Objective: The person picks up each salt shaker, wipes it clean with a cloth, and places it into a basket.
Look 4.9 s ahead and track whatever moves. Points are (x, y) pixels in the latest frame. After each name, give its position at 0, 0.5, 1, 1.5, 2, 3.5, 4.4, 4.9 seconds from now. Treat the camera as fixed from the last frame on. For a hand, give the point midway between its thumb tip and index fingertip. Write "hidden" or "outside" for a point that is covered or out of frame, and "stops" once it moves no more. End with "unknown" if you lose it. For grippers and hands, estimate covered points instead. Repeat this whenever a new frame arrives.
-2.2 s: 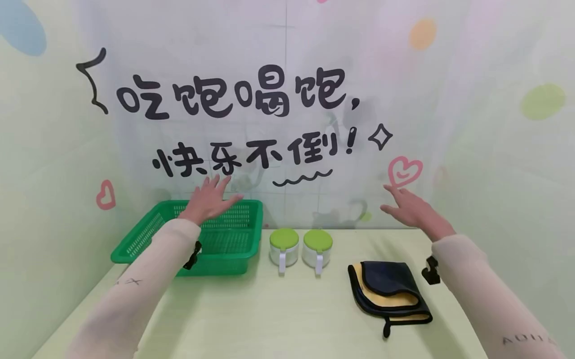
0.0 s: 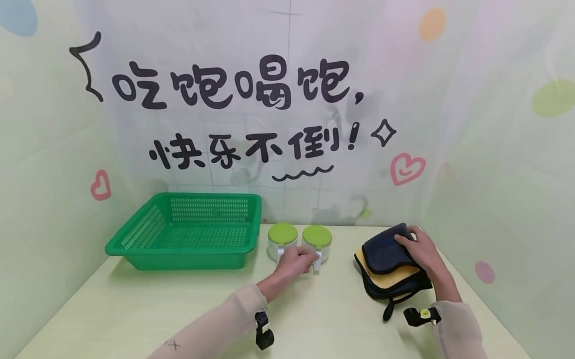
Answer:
white salt shaker with green lid: (316, 243) (317, 243) (317, 243) (320, 243) (320, 230) (299, 222) stops
dark blue and yellow cloth: (392, 263) (394, 258) (393, 256) (393, 256) (392, 254) (341, 262) (329, 268) (326, 276)
left hand: (310, 256) (314, 256) (317, 254) (316, 252) (315, 240) (292, 235) stops
right hand: (391, 234) (392, 227) (390, 223) (387, 222) (386, 218) (319, 220) (299, 233) (295, 242)

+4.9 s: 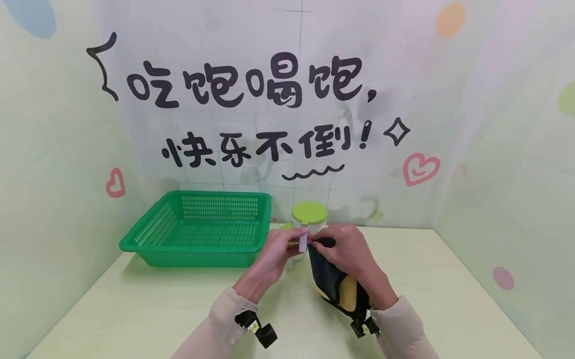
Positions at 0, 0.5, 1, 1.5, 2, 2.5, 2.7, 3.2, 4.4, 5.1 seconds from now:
dark blue and yellow cloth: (338, 277) (336, 281) (338, 275) (340, 268) (341, 279) (343, 279) (343, 272) (341, 268) (347, 270) (348, 271)
right hand: (305, 242) (304, 247) (307, 239) (312, 230) (308, 245) (311, 243) (310, 237) (313, 231) (316, 234) (316, 236)

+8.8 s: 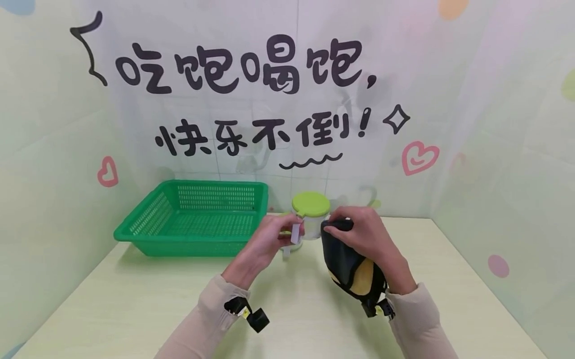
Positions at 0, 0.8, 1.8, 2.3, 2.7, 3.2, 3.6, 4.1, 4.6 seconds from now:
dark blue and yellow cloth: (351, 261) (352, 265) (351, 263) (345, 261) (347, 254) (339, 246) (343, 245) (345, 252) (346, 245)
right hand: (319, 227) (318, 234) (318, 229) (321, 226) (327, 216) (325, 211) (330, 210) (329, 214) (335, 209)

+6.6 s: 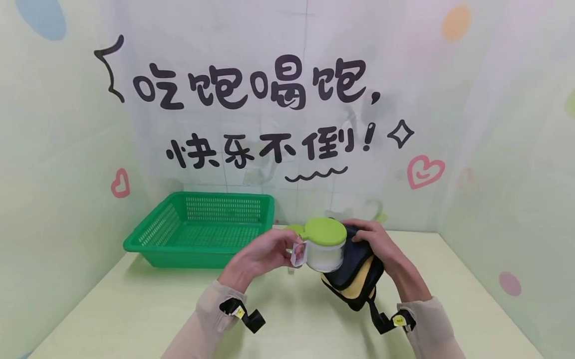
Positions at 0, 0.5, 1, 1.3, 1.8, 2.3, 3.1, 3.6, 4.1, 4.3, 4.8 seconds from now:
white salt shaker with green lid: (323, 244) (326, 251) (336, 262) (340, 267) (333, 263) (339, 269) (337, 265) (334, 265) (338, 265) (338, 265) (334, 256)
dark blue and yellow cloth: (354, 266) (357, 271) (359, 284) (359, 288) (370, 274) (361, 286) (366, 281) (367, 277) (364, 283) (366, 284) (370, 275)
left hand: (293, 243) (291, 248) (295, 254) (297, 257) (292, 253) (298, 256) (295, 254) (293, 252) (296, 253) (296, 251) (293, 247)
right hand: (337, 230) (337, 233) (335, 237) (329, 240) (346, 241) (327, 240) (337, 240) (342, 243) (331, 241) (332, 242) (343, 238)

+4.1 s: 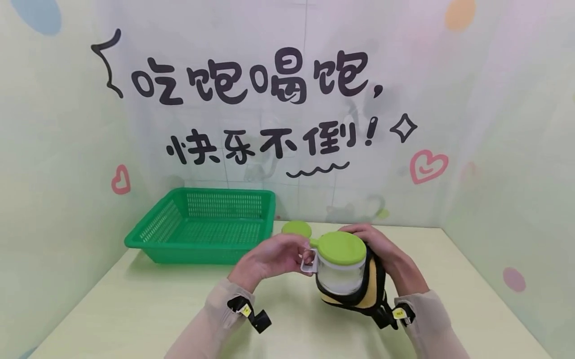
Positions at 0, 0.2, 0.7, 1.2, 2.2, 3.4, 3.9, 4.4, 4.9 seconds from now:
white salt shaker with green lid: (340, 262) (339, 262) (335, 253) (340, 258) (238, 202) (199, 217) stops
dark blue and yellow cloth: (366, 280) (367, 281) (372, 271) (367, 279) (379, 258) (379, 256) stops
left hand: (297, 250) (297, 248) (294, 244) (299, 246) (216, 202) (182, 224) (245, 217) (287, 253) (294, 248)
right hand: (332, 238) (333, 238) (344, 234) (336, 235) (368, 224) (367, 223) (367, 215) (363, 225) (357, 222)

